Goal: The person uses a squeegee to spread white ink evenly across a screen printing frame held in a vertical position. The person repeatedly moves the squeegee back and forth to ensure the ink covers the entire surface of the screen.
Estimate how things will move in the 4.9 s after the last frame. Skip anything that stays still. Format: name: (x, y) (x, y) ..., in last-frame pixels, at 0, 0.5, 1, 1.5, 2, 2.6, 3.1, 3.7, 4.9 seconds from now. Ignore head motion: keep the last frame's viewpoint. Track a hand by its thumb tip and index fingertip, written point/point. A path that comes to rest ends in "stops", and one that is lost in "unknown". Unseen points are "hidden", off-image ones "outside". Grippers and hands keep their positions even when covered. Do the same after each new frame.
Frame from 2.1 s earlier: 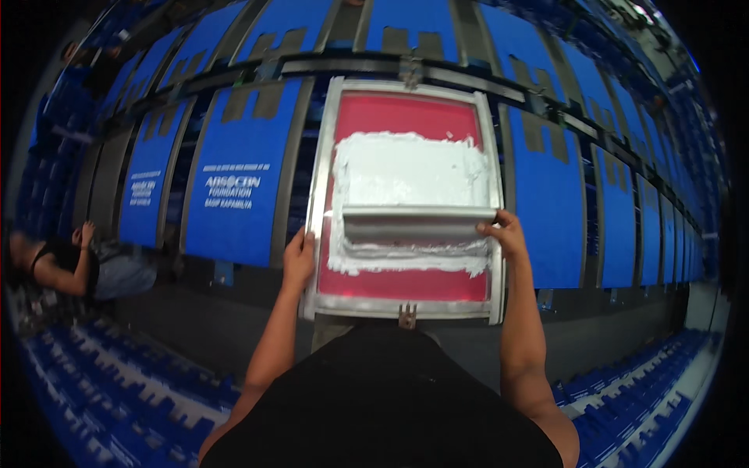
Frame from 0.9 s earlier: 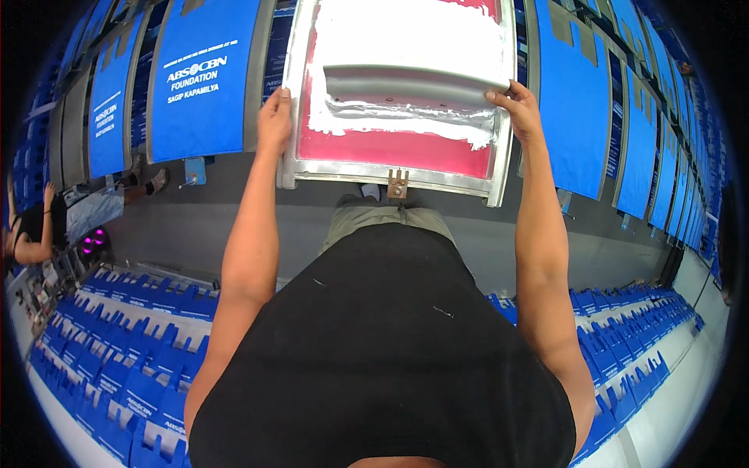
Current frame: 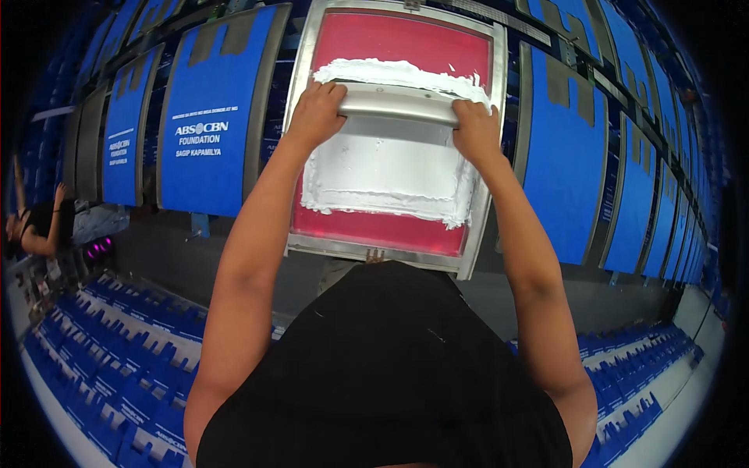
metal-handled squeegee: (398, 105) (388, 224) (403, 98) (399, 110) (397, 136) (401, 105) (395, 141) (399, 66) (386, 187)
left hand: (339, 114)/(343, 97) (327, 234)/(333, 217) (347, 107)/(345, 92) (342, 118)/(343, 103) (338, 143)/(343, 128) (347, 117)/(344, 104) (336, 145)/(341, 130) (369, 264)/(357, 269) (350, 243)/(336, 242)
right hand: (464, 126)/(458, 113) (454, 241)/(446, 226) (468, 122)/(458, 105) (464, 135)/(455, 120) (462, 161)/(452, 143) (464, 136)/(456, 119) (460, 165)/(451, 146) (467, 82)/(457, 66) (451, 204)/(457, 184)

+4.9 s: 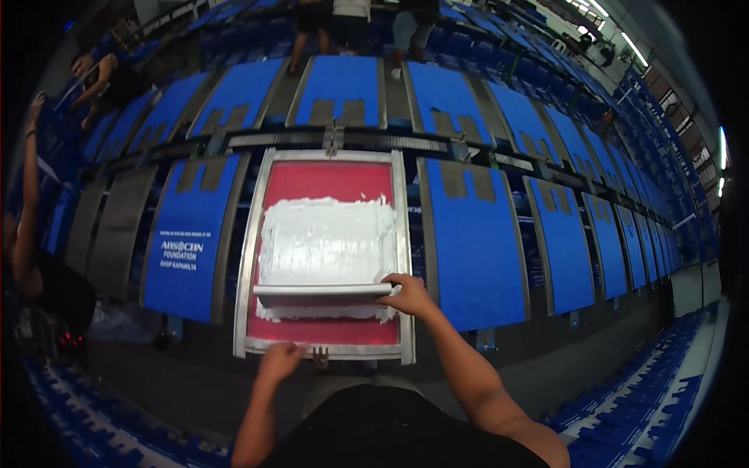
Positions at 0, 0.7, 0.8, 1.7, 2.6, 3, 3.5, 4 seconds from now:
metal screen printing frame with red mesh: (325, 252) (427, 257) (455, 259) (474, 267) (472, 261) stops
metal-handled squeegee: (324, 294) (435, 282) (462, 285) (480, 276) (492, 305) (476, 256) (489, 325) (480, 258)
left hand: (301, 345)/(290, 349) (333, 304)/(327, 294) (368, 305)/(361, 294) (407, 293)/(395, 289) (461, 308)/(459, 295) (443, 269)/(447, 252) (453, 337)/(456, 323) (447, 269)/(445, 258)
right hand: (379, 299)/(383, 283) (485, 285)/(485, 276) (507, 288)/(506, 279) (522, 275)/(520, 268) (528, 304)/(521, 298) (510, 260)/(504, 252) (523, 322)/(517, 313) (516, 263)/(508, 255)

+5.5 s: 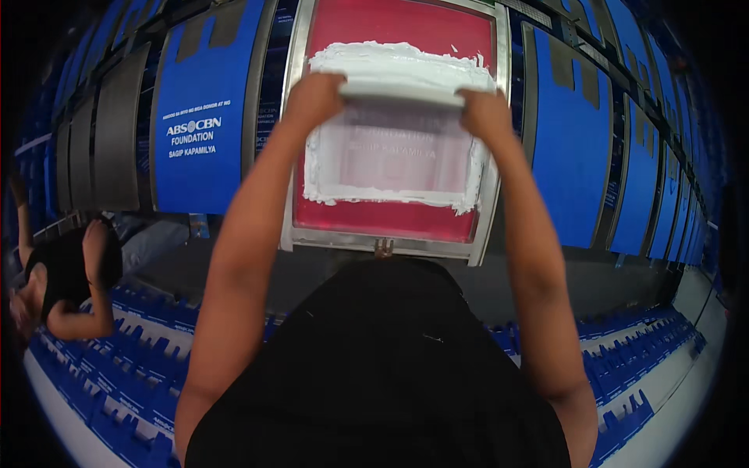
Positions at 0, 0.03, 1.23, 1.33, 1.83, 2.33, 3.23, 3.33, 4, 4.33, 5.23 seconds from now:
metal screen printing frame with red mesh: (396, 121) (396, 121) (388, 121) (389, 121) (394, 124) (396, 134) (392, 123) (390, 126) (401, 139) (401, 140) (401, 125)
metal-handled squeegee: (403, 94) (403, 85) (389, 46) (393, 45) (398, 207) (404, 169) (414, 158) (411, 157) (413, 153) (415, 153) (399, 84)
left hand: (343, 99)/(341, 87) (345, 98)/(341, 86) (384, 265)/(375, 272) (388, 261)/(385, 272) (394, 257)/(389, 273) (354, 221)/(339, 229) (298, 183)/(295, 171) (294, 184)/(291, 171) (292, 179)/(290, 168) (293, 176)/(291, 166) (334, 105)/(337, 85)
right hand: (467, 114)/(457, 97) (467, 112)/(457, 95) (461, 62)/(447, 41) (452, 55)/(436, 36) (443, 217)/(427, 197) (478, 189)/(480, 172) (488, 167)/(489, 149) (488, 165)/(489, 146) (489, 167)/(492, 147) (489, 165)/(492, 150) (484, 101)/(473, 87)

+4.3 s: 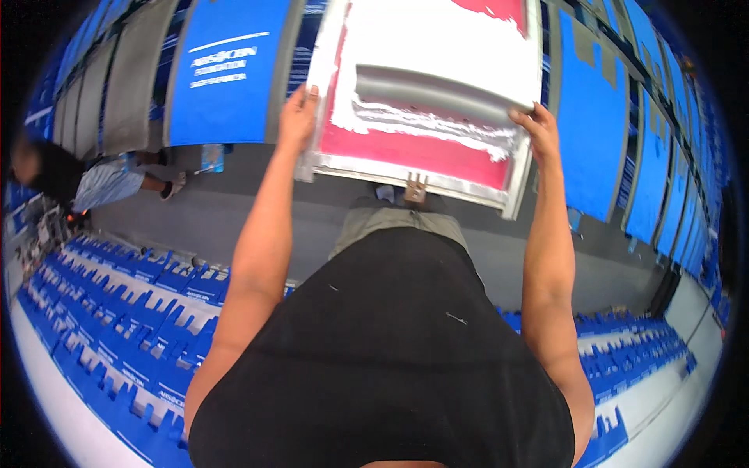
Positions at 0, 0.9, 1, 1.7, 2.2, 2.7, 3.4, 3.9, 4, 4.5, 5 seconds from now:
metal-handled squeegee: (442, 94) (446, 26) (440, 37) (434, 111) (428, 146) (433, 141) (438, 133) outside outside (440, 2) (439, 144)
left hand: (317, 88)/(313, 84) (384, 26)/(392, 11) (379, 40)/(388, 23) (365, 113)/(375, 94) (362, 139)/(372, 119) (358, 127)/(370, 111) (373, 119)/(382, 109) outside (400, 67)/(376, 60) (429, 210)/(417, 228) (424, 204)/(412, 222)
right hand: (512, 115)/(515, 106) (515, 61)/(508, 47) (503, 63)/(496, 50) (497, 135)/(489, 116) (496, 164)/(485, 144) (502, 152)/(492, 132) (500, 154)/(493, 131) (525, 25)/(504, 12) (521, 18)/(503, 5) (492, 20)/(472, 4) (490, 162)/(487, 139)

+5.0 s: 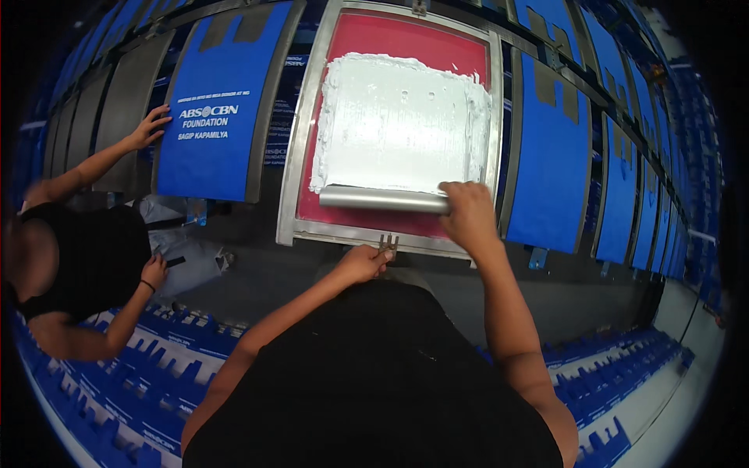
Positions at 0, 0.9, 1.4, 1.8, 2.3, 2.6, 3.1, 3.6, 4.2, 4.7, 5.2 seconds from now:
metal screen printing frame with red mesh: (400, 126) (334, 126) (233, 123) stops
metal-handled squeegee: (400, 199) (339, 160) (214, 148) (219, 141) (215, 167) (193, 181) (200, 155) (196, 204) (193, 200) (199, 152) (216, 75)
left hand: (391, 253)/(381, 271) (214, 180)/(214, 170) (142, 176)/(149, 170) (144, 172)/(151, 166) (146, 178)/(141, 163) (153, 175)/(155, 169) (165, 166)/(167, 150) (165, 206)/(167, 192) (160, 199)/(162, 186) (163, 155)/(165, 142) (181, 92)/(184, 78)
right hand: (449, 212)/(445, 191) (402, 171)/(410, 153) (253, 152)/(265, 138) (256, 147)/(270, 133) (258, 169)/(266, 150) (249, 188)/(243, 174) (255, 156)/(247, 144) (250, 199)/(242, 186) (246, 199)/(238, 184) (253, 150)/(251, 136) (268, 74)/(266, 65)

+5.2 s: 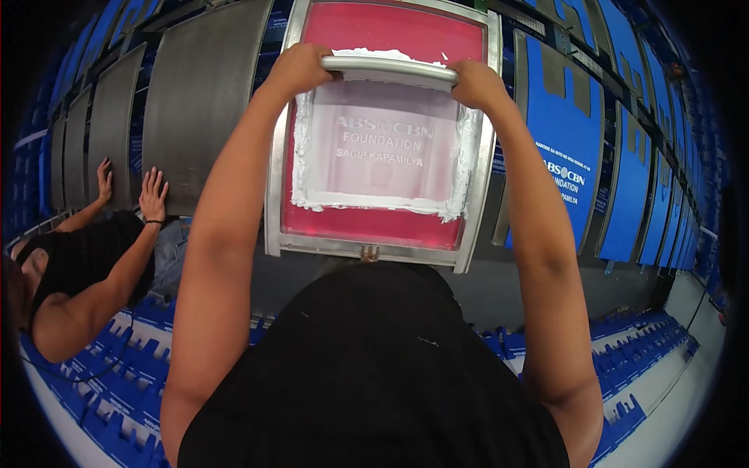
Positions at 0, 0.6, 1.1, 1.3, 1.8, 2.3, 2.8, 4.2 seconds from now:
metal screen printing frame with red mesh: (384, 128) (379, 127) (388, 126) (387, 121) (393, 131) (438, 144) (570, 218) (561, 195)
metal-handled squeegee: (389, 69) (375, 52) (384, 160) (381, 223) (387, 158) (445, 172) (577, 238) (565, 200)
left hand: (332, 80)/(330, 60) (370, 267)/(363, 278) (379, 269)/(378, 280) (376, 265)/(372, 275) (273, 194)/(269, 190) (292, 173)/(294, 167) (524, 218)/(517, 202) (522, 199)/(507, 192)
right hand: (462, 91)/(449, 74) (443, 67)/(432, 45) (432, 181)/(416, 154) (418, 235)/(407, 214) (449, 175)/(457, 159) (511, 196)/(514, 181) (606, 273)/(609, 261) (593, 214)/(592, 204)

